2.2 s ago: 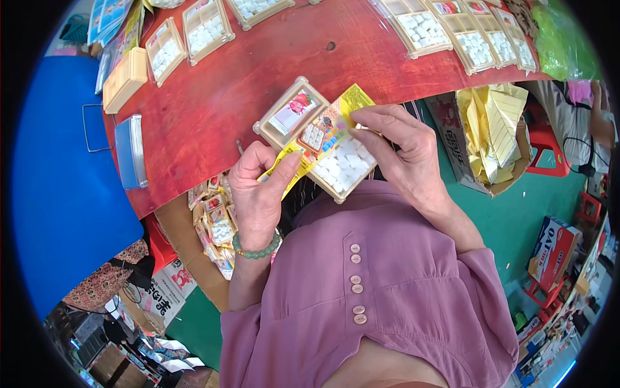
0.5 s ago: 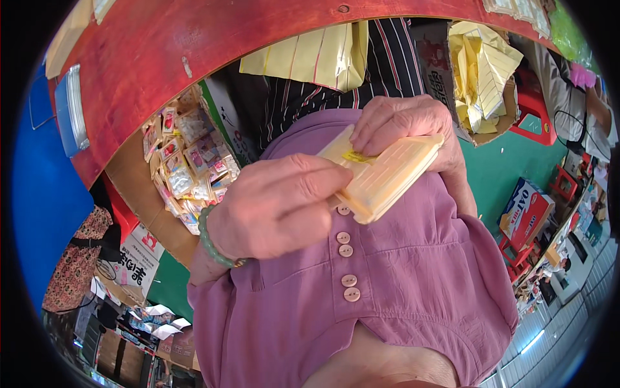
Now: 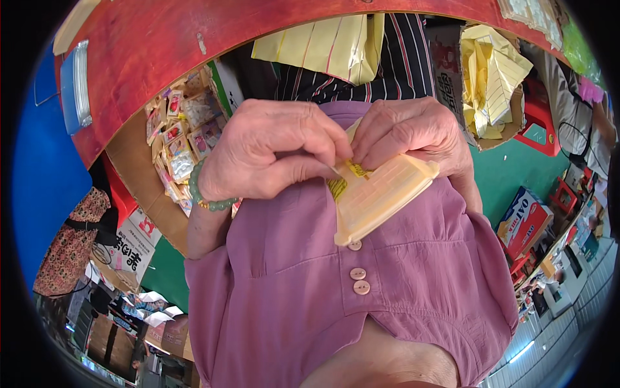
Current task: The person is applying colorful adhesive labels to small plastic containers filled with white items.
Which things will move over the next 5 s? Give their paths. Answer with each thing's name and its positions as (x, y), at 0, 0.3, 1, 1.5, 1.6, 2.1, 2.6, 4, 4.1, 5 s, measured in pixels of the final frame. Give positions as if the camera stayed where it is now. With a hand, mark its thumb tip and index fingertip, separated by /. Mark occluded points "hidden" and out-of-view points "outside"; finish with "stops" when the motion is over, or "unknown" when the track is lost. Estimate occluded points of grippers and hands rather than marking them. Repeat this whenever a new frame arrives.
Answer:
beige plastic tray of white candies: (380, 189) (383, 165) (405, 77) (390, 59) (376, 53) (347, 41) (337, 30) (187, 153) (177, 167) hidden
yellow adhesive label: (347, 177) (343, 166) (362, 110) (356, 95) (344, 92) (338, 51) (327, 45) (189, 152) (178, 165) hidden
left hand: (327, 173)/(326, 165) (347, 159)/(340, 150) (375, 113)/(350, 104) (368, 79)/(314, 26) (361, 70)/(315, 23) (326, 49)/(325, 27) (301, 43)/(291, 30) (177, 162)/(164, 152) (167, 172)/(159, 165) (269, 27)/(248, 23)
right hand: (375, 170)/(372, 168) (384, 168)/(375, 149) (361, 96)/(376, 75) (368, 90)/(366, 59) (364, 91)/(353, 52) (370, 51)/(352, 23) (358, 37)/(344, 9) (326, 110)/(317, 89) (350, 95)/(354, 90) (326, 86)/(330, 37)

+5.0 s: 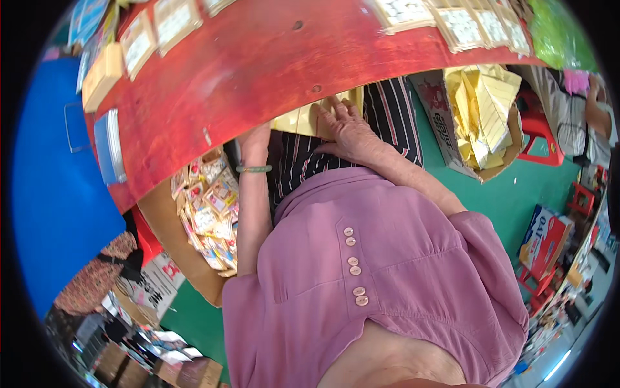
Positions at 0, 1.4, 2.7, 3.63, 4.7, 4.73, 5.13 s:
empty yellow backing sheet: (312, 114) (359, 110) (494, 119) (489, 126) stops
multicolored label sheet: (87, 19) (87, 19) (87, 19) (87, 19) outside outside (103, 1)
left hand: (266, 101)/(250, 97) (265, 101)/(264, 90) unknown
right hand: (320, 150)/(318, 105) (357, 111)/(361, 117) (509, 139)/(500, 140) (442, 125)/(444, 117) (440, 155)/(442, 150) (440, 156)/(442, 151) (440, 161)/(441, 158)

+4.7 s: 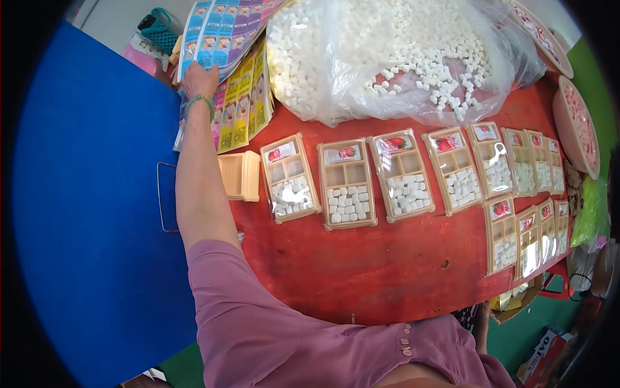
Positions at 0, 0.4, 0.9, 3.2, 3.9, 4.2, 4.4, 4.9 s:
multicolored label sheet: (225, 32) (222, 40) (221, 32) (448, 313) (350, 321) (343, 313) (366, 298) (404, 264)
left hand: (216, 67)/(197, 65) (215, 65)/(198, 67) (180, 32)/(181, 37) unknown
right hand: (473, 303)/(475, 298) (471, 307)/(472, 303) (470, 301)/(470, 297) (503, 316)/(484, 301) (485, 293)/(463, 280) (426, 298)/(418, 274) (431, 298)/(421, 280) (453, 302)/(451, 290)

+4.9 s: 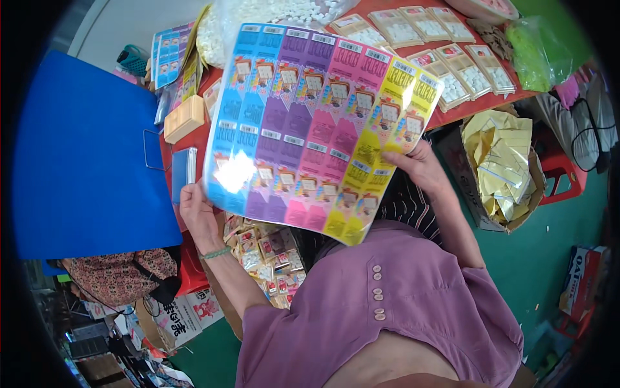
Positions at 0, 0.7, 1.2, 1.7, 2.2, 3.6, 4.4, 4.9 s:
multicolored label sheet: (315, 131) (403, 141) (407, 173) (411, 177) (396, 169) (376, 183) (372, 171) (378, 171)
left hand: (195, 184)/(197, 177) (298, 160)/(300, 149) (366, 220)/(367, 218) (359, 209)/(363, 204) (359, 210)/(362, 205) (351, 206)/(358, 210) (364, 204)/(369, 206) (373, 210)/(378, 212)
right hand: (385, 157)/(376, 145) (462, 145)/(459, 132) (463, 145)/(459, 137) (469, 140)/(465, 138) (457, 139)/(450, 134) (416, 124)/(421, 113) (381, 204)/(377, 198) (388, 207)/(383, 204)

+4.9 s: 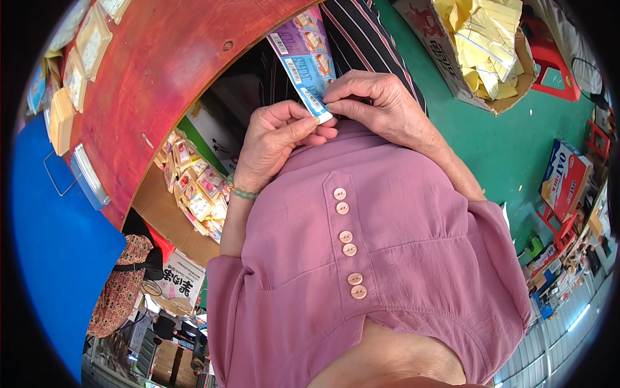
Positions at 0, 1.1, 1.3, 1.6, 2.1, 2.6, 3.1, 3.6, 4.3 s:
multicolored label sheet: (305, 53) (311, 48) (311, 49) (309, 51) (309, 52) (308, 51) (294, 60) (280, 67) (278, 64)
blue adhesive label: (317, 102) (326, 104) (327, 105) (327, 106) (327, 108) (324, 105) (340, 86) (387, 73) (320, 89)
left hand: (310, 116)/(320, 116) (325, 122)/(326, 120) (325, 123)/(327, 122) (324, 123)/(328, 122) (323, 122)/(328, 121) (321, 122)/(328, 121) (281, 128)/(286, 128) (240, 127)/(245, 127) (290, 131)/(285, 123)
right hand: (334, 107)/(325, 102) (337, 116)/(329, 115) (338, 117)/(332, 116) (338, 115)/(329, 114) (339, 117)/(331, 115) (327, 115)/(328, 116) (363, 91)/(361, 94) (435, 82)/(427, 83) (380, 89)/(389, 92)

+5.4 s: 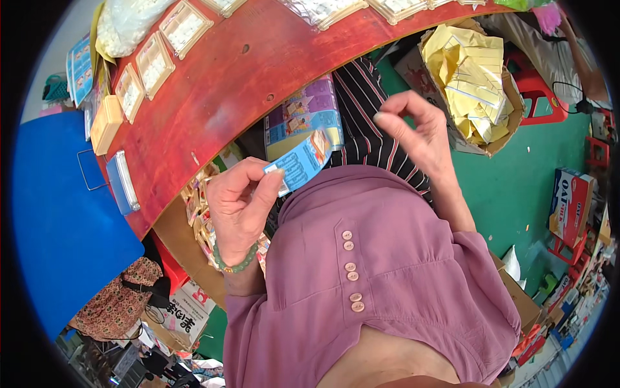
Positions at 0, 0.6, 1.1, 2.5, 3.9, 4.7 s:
blue adhesive label: (302, 163) (330, 135) (280, 24) (256, 26) (231, 32) (244, 38)
beige plastic tray of white candies: (325, 9) (325, 9) (325, 9) (294, 28) (260, 51) (252, 55)
left hand: (278, 173)/(277, 180) (269, 157)/(267, 159) (233, 73)/(236, 61) (204, 68)/(225, 42) (186, 95)/(190, 69) (201, 69)/(202, 70)
right hand: (377, 121)/(381, 116) (385, 107)/(381, 109) outside (289, 2)/(307, 7) (268, 21)/(276, 13) (277, 6)/(284, 15)

